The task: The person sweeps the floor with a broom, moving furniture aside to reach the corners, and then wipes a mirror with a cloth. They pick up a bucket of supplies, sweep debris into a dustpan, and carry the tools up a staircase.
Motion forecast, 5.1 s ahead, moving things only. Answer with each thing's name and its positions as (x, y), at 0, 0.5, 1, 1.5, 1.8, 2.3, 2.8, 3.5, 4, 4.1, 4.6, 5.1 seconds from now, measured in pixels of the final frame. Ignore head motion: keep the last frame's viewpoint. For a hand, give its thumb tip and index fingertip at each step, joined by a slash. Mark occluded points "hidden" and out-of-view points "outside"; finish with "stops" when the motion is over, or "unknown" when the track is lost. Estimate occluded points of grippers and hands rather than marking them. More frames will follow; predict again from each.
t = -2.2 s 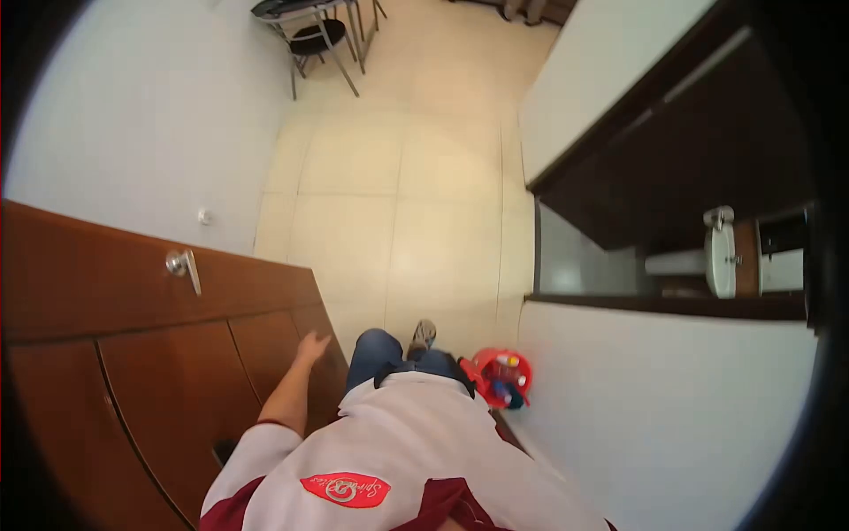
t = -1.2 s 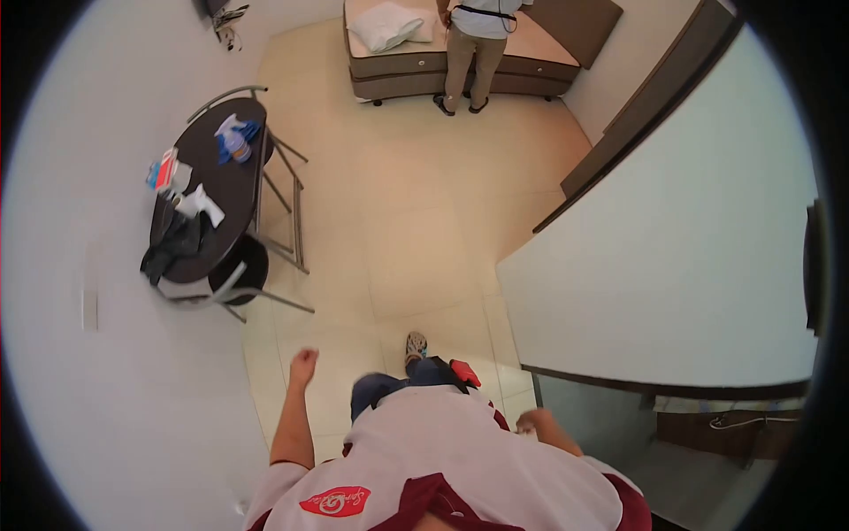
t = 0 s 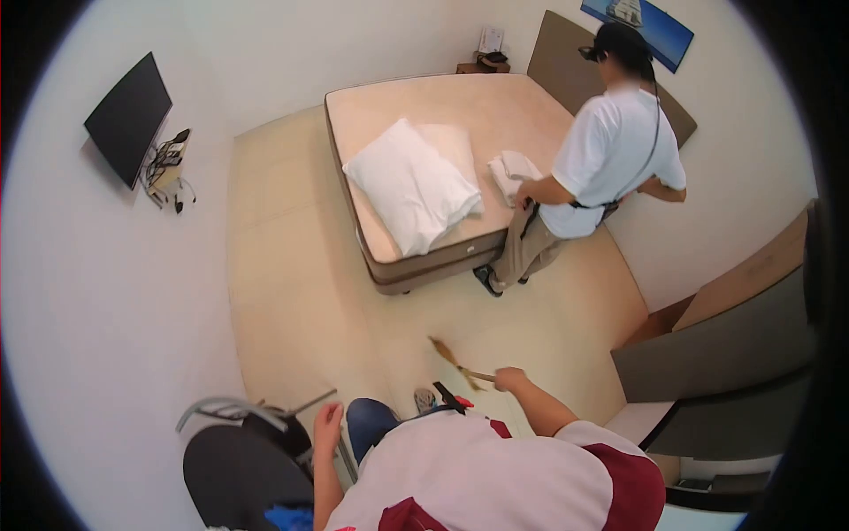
straw broom with wooden handle: (463, 370) (288, 202) (291, 117) (275, 86) (288, 67) (344, 54) (364, 58) (431, 57) (485, 62) (484, 66) (457, 65) (438, 79)
left hand: (341, 407)/(341, 406) (223, 197)/(221, 207) (226, 220)/(222, 228) (241, 132)/(240, 140) (256, 85)/(256, 89) (260, 91)/(258, 95) (326, 41)/(325, 43) (381, 51)/(377, 54) (401, 46)/(396, 48) (402, 46)/(397, 48) (410, 45)/(406, 46) (416, 46)/(416, 49)
right hand: (499, 385)/(500, 382) (333, 226)/(327, 227) (301, 136)/(302, 139) (287, 91)/(287, 95) (298, 75)/(296, 78) (335, 62)/(338, 64) (346, 62)/(348, 66) (413, 54)/(415, 58) (474, 63)/(475, 66) (477, 66)/(476, 68) (442, 54)/(442, 59) (419, 70)/(419, 72)

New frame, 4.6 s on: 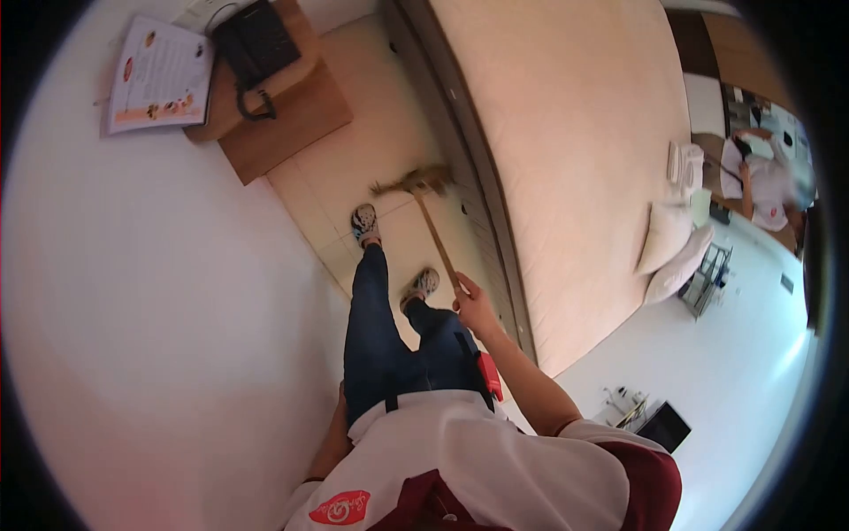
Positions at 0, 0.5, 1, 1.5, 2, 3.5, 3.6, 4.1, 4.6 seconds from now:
straw broom with wooden handle: (421, 202) (451, 240) (504, 339) (490, 287) (502, 373) (466, 412) (450, 395) (397, 351) (482, 415)
left hand: (352, 386)/(354, 388) (342, 369)/(338, 360) (388, 311)/(382, 304) (439, 228)/(426, 214) (492, 357)/(478, 339) (580, 359)/(563, 343) (568, 364)/(555, 354) (528, 374)/(523, 369) (540, 398)/(536, 388)
right hand: (455, 285)/(456, 271) (448, 303)/(452, 299) (485, 358)/(482, 357) (463, 351)/(458, 343) (467, 404)/(465, 399) (446, 389)/(443, 379) (433, 377)/(429, 364) (397, 349)/(395, 343) (479, 418)/(477, 412)

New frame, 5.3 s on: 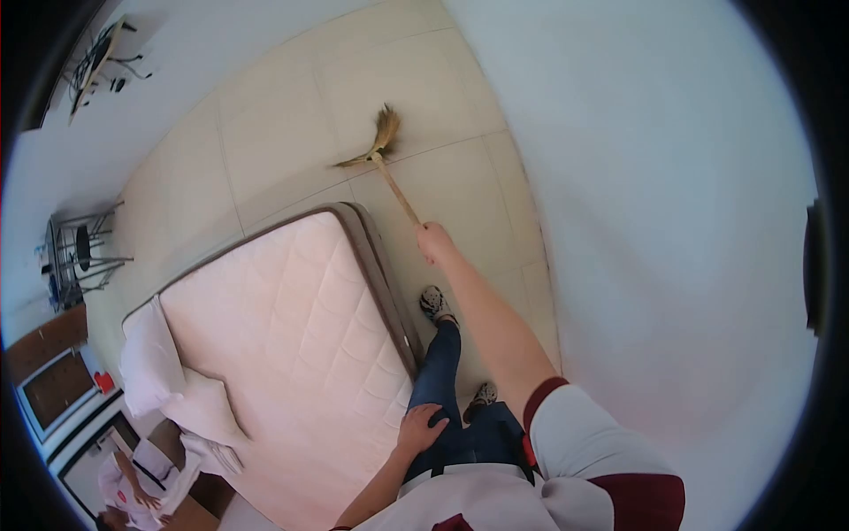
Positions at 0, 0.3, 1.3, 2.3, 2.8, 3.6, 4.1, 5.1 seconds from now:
straw broom with wooden handle: (379, 162) (433, 213) (557, 442) (524, 285) (480, 163) (459, 123) (275, 66) outside
left hand: (446, 420)/(439, 406) (453, 424)/(447, 411) (485, 460)/(482, 453) (428, 398)/(423, 392) (388, 379)/(394, 380) (390, 227)/(370, 232) (313, 178)/(308, 191) (341, 118)/(351, 133)
right hand: (418, 228)/(421, 241) (481, 311)/(479, 313) (544, 458)/(541, 457) (534, 326)/(532, 338) (555, 245)/(556, 251) (535, 169)/(538, 182) (358, 72)/(365, 79) outside

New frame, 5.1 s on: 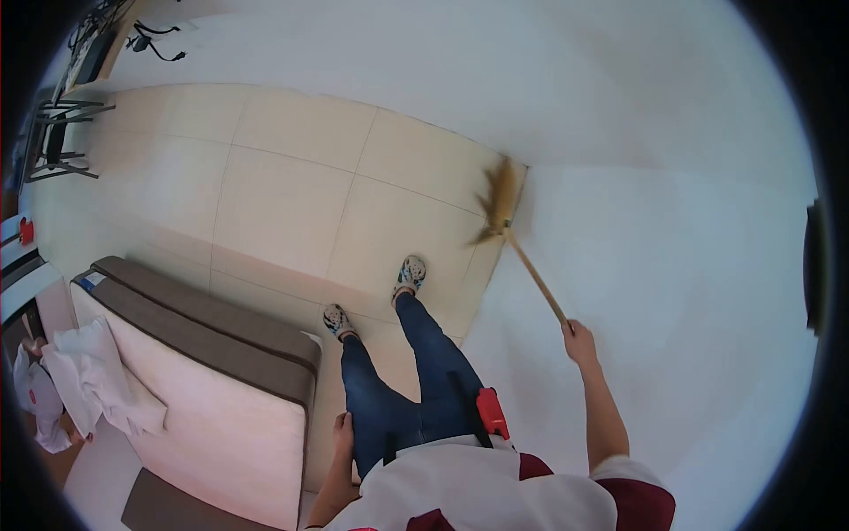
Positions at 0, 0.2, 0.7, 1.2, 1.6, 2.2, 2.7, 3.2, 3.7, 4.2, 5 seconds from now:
straw broom with wooden handle: (509, 235) (496, 219) (524, 222) (525, 227) (301, 160) (292, 221) (322, 207) (151, 183) (200, 211) (138, 240) (393, 411)
left hand: (349, 413)/(350, 413) (348, 406)/(349, 407) (347, 405)/(347, 405) (345, 409)/(345, 409) (336, 393)/(334, 391) (299, 400)/(287, 388) (279, 391)/(280, 384) (307, 401)/(309, 398) (412, 386)/(421, 368) (465, 355)/(471, 340) (495, 359)/(492, 342)
right hand: (560, 320)/(563, 319) (527, 265)/(530, 268) (557, 275)/(560, 277) (565, 283)/(569, 285) (394, 207)/(403, 208) (339, 246)/(351, 256) (419, 285)/(427, 293) (190, 168)/(191, 174) (224, 184)/(228, 192) (171, 192)/(180, 191) (377, 385)/(372, 376)

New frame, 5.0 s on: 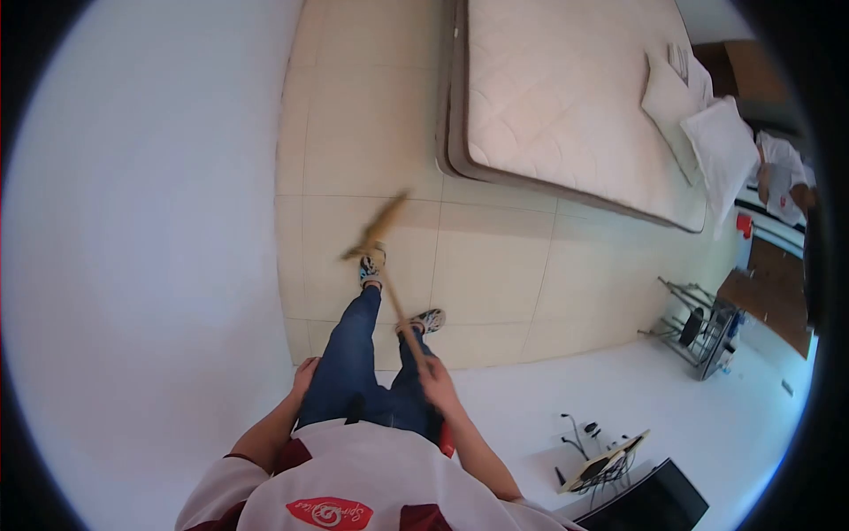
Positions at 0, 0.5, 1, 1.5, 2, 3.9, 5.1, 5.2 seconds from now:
straw broom with wooden handle: (379, 260) (539, 286) (313, 112) (421, 200) (453, 236) (552, 371) (671, 321) (655, 326)
left hand: (317, 358)/(323, 360) (318, 361)/(325, 362) (320, 364)/(329, 366) (318, 365)/(330, 363) (342, 359)/(352, 357) (589, 272)/(579, 275) (624, 281)/(616, 279) (621, 280)/(612, 277)
right hand: (423, 369)/(426, 361) (535, 326)/(537, 329) (394, 171)/(391, 161) (453, 284)/(454, 274) (495, 334)/(495, 320) (543, 381)/(543, 383) (646, 340)/(643, 338) (625, 361)/(622, 359)

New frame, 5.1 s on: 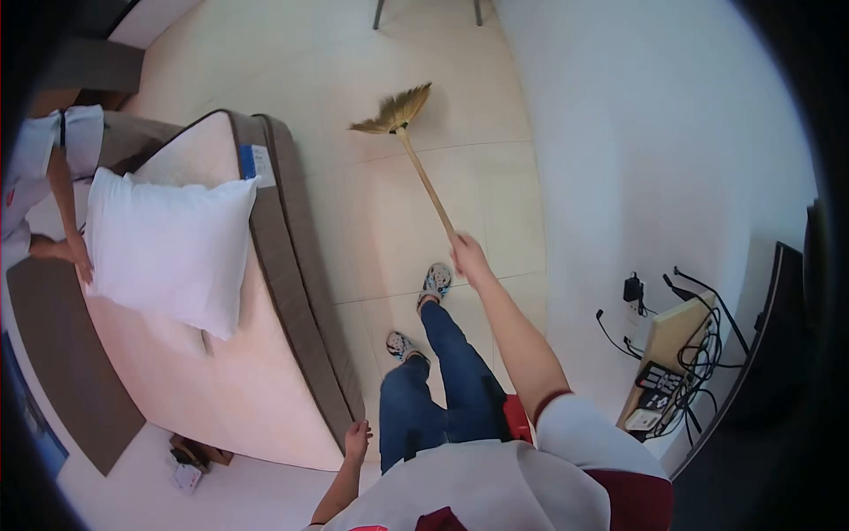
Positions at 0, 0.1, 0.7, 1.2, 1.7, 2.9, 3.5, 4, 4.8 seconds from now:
straw broom with wooden handle: (402, 135) (432, 160) (533, 268) (396, 34) (433, 47) outside (544, 16) outside outside
metal chair with round black seat: outside outside outside outside outside outside outside outside (393, 44)
left hand: (366, 422)/(370, 425) (367, 421)/(371, 423) (322, 331)/(330, 336) (296, 262)/(304, 271) (302, 263)/(309, 273) outside outside outside outside/(461, 8)
right hand: (455, 240)/(452, 250) (496, 301)/(493, 309) (535, 290)/(531, 293) (405, 67)/(413, 75) (498, 87)/(510, 98) outside/(445, 11) (619, 83)/(619, 95) (620, 4)/(620, 6) outside

